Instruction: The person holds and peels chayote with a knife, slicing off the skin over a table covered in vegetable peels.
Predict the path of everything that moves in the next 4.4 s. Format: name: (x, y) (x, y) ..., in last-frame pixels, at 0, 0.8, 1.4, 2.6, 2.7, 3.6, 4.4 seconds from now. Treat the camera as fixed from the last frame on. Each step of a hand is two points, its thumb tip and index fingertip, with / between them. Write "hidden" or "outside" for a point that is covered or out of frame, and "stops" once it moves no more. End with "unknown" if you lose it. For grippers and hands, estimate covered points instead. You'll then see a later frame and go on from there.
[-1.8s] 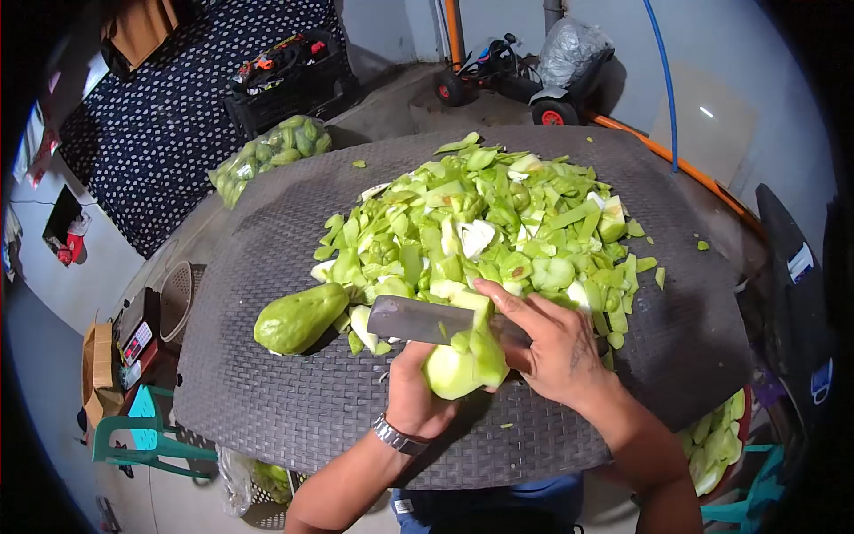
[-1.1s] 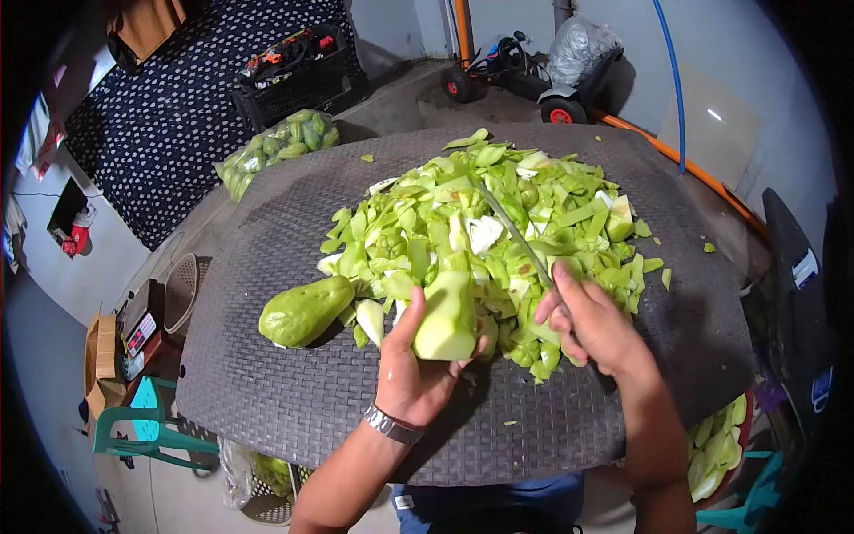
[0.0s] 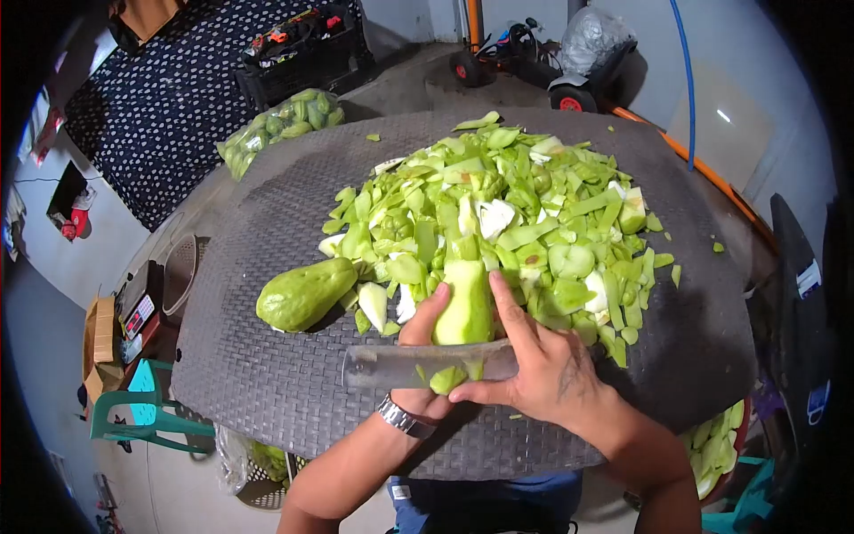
large kitchen knife with black handle: (458, 364) (542, 244) (469, 364) (532, 297) (569, 249) (539, 261) (570, 288)
peeled pale green chayote: (463, 314) (446, 306) (455, 310) (466, 337) (475, 335) (473, 324) (457, 311)
left hand: (446, 283)/(479, 272) (418, 275)/(457, 274) (428, 281)/(466, 284) (438, 289)/(486, 295) (449, 288)/(497, 301) (439, 290)/(474, 286) (439, 306)/(473, 294)
right hand: (456, 396)/(504, 276) (551, 278)/(583, 291) (467, 390)/(516, 336) (540, 323)/(589, 290) (573, 279)/(619, 271) (544, 292)/(587, 291) (562, 298)/(567, 243)

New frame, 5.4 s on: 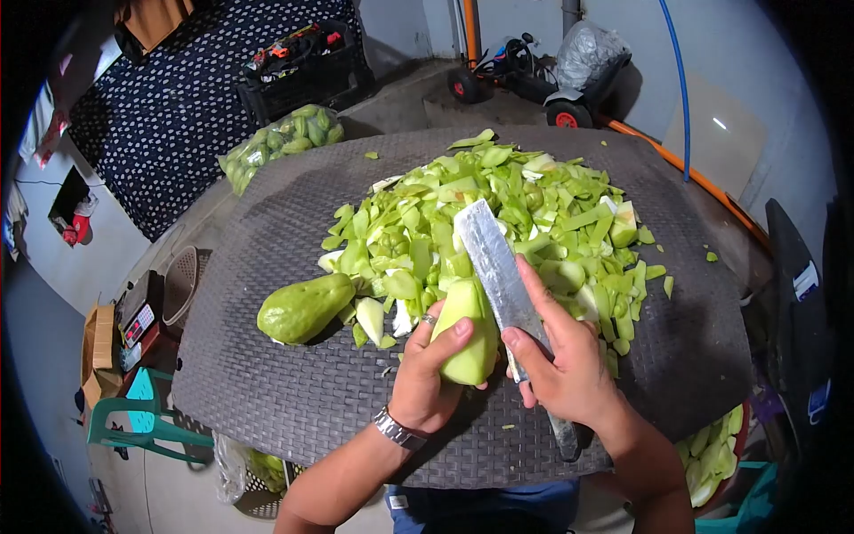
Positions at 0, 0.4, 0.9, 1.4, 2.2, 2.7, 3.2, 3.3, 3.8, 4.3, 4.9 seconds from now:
large kitchen knife with black handle: (514, 310) (511, 312) (505, 326) (502, 333) (503, 291) (489, 291) (543, 308) (547, 306) (510, 319) (493, 327) (473, 308)
peeled pale green chayote: (467, 332) (466, 333) (458, 330) (455, 326) (470, 324) (463, 324) (429, 308) (435, 315) (457, 336) (452, 334) (444, 315)
left hand: (466, 320)/(470, 296) (461, 317)/(467, 296) (446, 309)/(461, 296) (434, 302)/(467, 294) (467, 315)/(464, 293) (459, 315)/(456, 295) (399, 291)/(431, 280) (400, 300)/(440, 288) (437, 316)/(466, 284) (431, 305)/(468, 285) (414, 298)/(435, 281)
right hand: (513, 337)/(517, 264) (508, 343)/(513, 273) (503, 355)/(503, 284) (502, 366)/(498, 294) (527, 350)/(517, 275) (520, 360)/(504, 289) (548, 355)/(546, 273) (548, 346)/(547, 272) (515, 359)/(513, 279) (496, 372)/(497, 293) (504, 372)/(487, 301)

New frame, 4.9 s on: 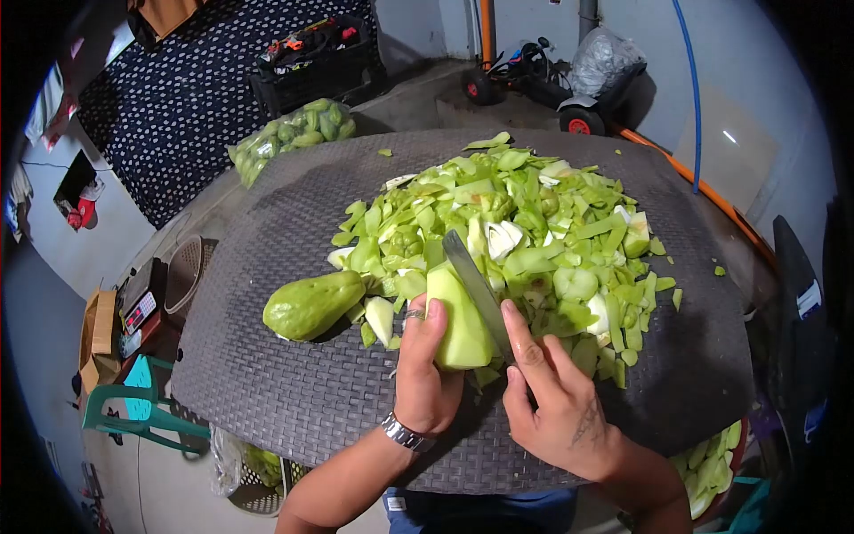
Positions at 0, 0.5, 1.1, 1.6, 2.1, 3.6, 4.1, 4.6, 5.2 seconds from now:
large kitchen knife with black handle: (491, 314) (484, 311) (507, 326) (496, 340) (493, 358) (504, 357) (508, 353) (495, 343) (495, 341)
peeled pale green chayote: (459, 319) (458, 319) (398, 297) (433, 318) (415, 311) (421, 312) (418, 308) (428, 311) (432, 305)
left hand: (430, 301)/(451, 283) (434, 305)/(448, 284) (357, 276)/(397, 267) (396, 287)/(436, 273) (379, 278)/(423, 269) (395, 279)/(430, 278) (388, 276)/(422, 280) (400, 276)/(430, 278) (410, 284)/(419, 279)
right hand: (518, 379)/(507, 307) (517, 387)/(501, 317) (533, 383)/(524, 316) (516, 386)/(508, 321) (508, 396)/(493, 340) (511, 382)/(497, 328) (517, 360)/(489, 321) (507, 373)/(503, 311) (507, 383)/(505, 319)

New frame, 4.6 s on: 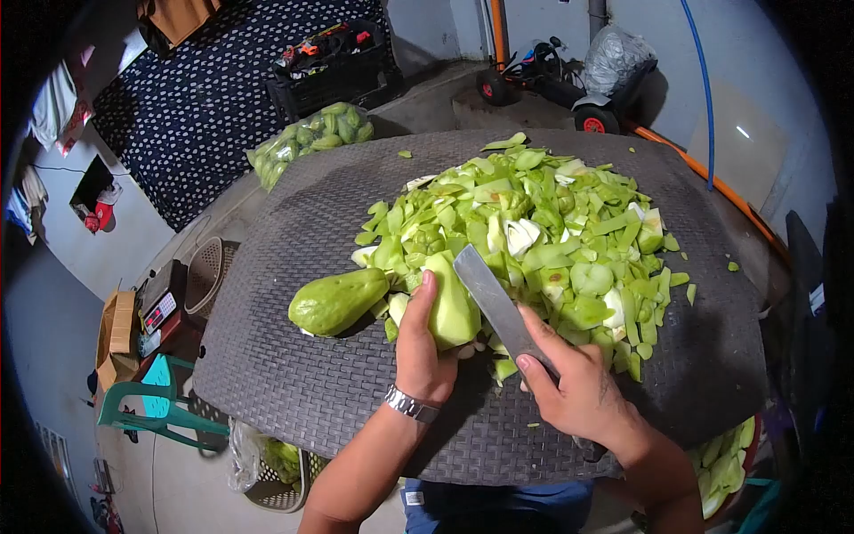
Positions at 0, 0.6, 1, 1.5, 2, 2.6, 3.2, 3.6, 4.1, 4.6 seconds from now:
large kitchen knife with black handle: (515, 334) (514, 331) (511, 326) (527, 334) (527, 337) (527, 329) (499, 325) (531, 331) (526, 336) (525, 344)
left hand: (424, 271)/(452, 273) (434, 278)/(442, 274) (423, 276)/(428, 273) (419, 272)/(456, 272) (436, 279)/(447, 267) (439, 284)/(447, 267) (415, 270)/(436, 269) (416, 272)/(459, 275) (431, 273)/(472, 272) (433, 275)/(472, 271)
right hand: (526, 363)/(522, 303) (526, 373)/(524, 310) (548, 370)/(530, 310) (538, 368)/(532, 313) (536, 375)/(532, 318) (542, 374)/(535, 308) (555, 382)/(528, 325) (541, 363)/(538, 304) (534, 368)/(531, 315) (532, 360)/(511, 318)

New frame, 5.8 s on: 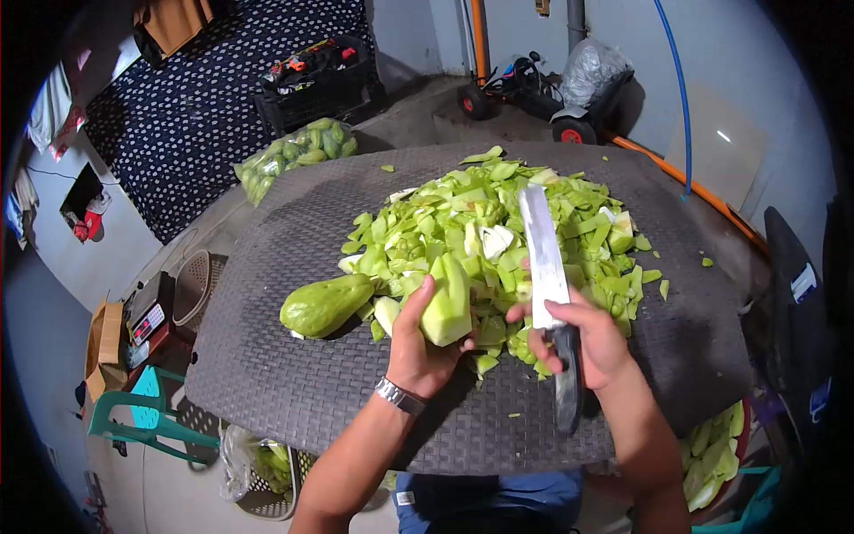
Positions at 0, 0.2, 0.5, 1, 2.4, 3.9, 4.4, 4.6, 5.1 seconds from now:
large kitchen knife with black handle: (552, 296) (528, 304) (498, 369) (486, 421) (540, 418) (578, 383) (633, 374) (624, 396) (583, 384)
peeled pale green chayote: (446, 302) (439, 316) (469, 350) (486, 391) (510, 408) (513, 383) (508, 398) (504, 407) (539, 429)
left hand: (419, 276)/(456, 279) (420, 287)/(453, 283) (439, 301)/(482, 303) (454, 353)/(481, 345) (501, 435)/(511, 388) (517, 398)/(497, 331) (479, 412)/(540, 383) (480, 412)/(530, 381) (527, 453)/(560, 412)
right hand: (552, 299)/(527, 270) (531, 324)/(509, 301) (517, 426)/(526, 360) (514, 463)/(534, 392) (543, 428)/(556, 411) (598, 404)/(589, 423) (628, 425)/(602, 395) (615, 448)/(600, 419) (586, 420)/(615, 394)

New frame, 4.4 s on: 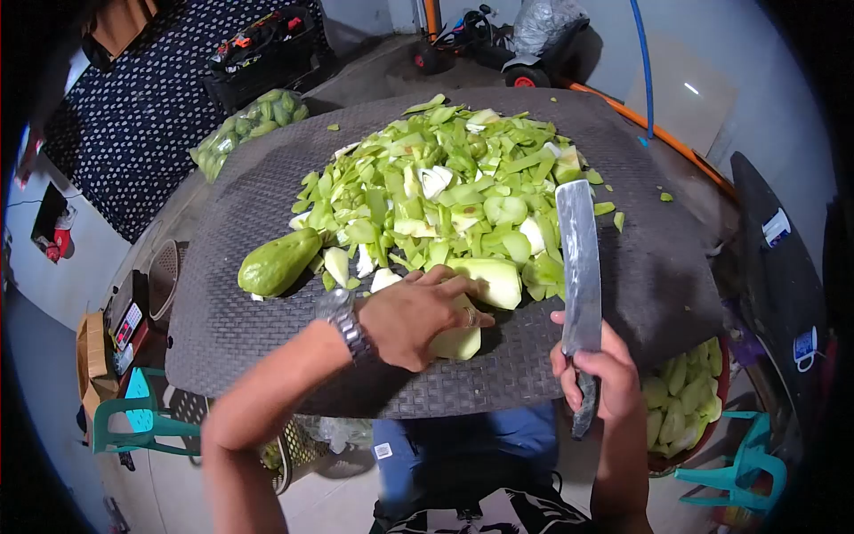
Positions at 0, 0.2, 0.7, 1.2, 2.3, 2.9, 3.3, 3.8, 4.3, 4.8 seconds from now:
large kitchen knife with black handle: (582, 300) (575, 324) (528, 312) (458, 381) (518, 219) (542, 252) (449, 395) (445, 403) (443, 399) (431, 402)
peeled pale green chayote: (456, 332) (456, 343) (493, 363) (470, 345) (412, 356) (358, 342) (377, 323) (375, 330) (389, 351) (380, 356)
left hand: (429, 349)/(488, 315) (432, 349)/(478, 314) (483, 389)/(511, 344) (480, 383)/(474, 343) (419, 376)/(415, 341) (333, 323)/(365, 307) (321, 301)/(375, 291) (314, 310)/(369, 299) (325, 334)/(384, 317) (315, 350)/(374, 326)
right hand: (582, 354)/(552, 324) (571, 380)/(553, 350) (536, 350)/(564, 321) (470, 412)/(497, 325) (530, 212)/(539, 250) (548, 206)/(524, 262) (462, 424)/(480, 418) (459, 430)/(479, 430) (454, 424)/(476, 421) (445, 432)/(468, 424)

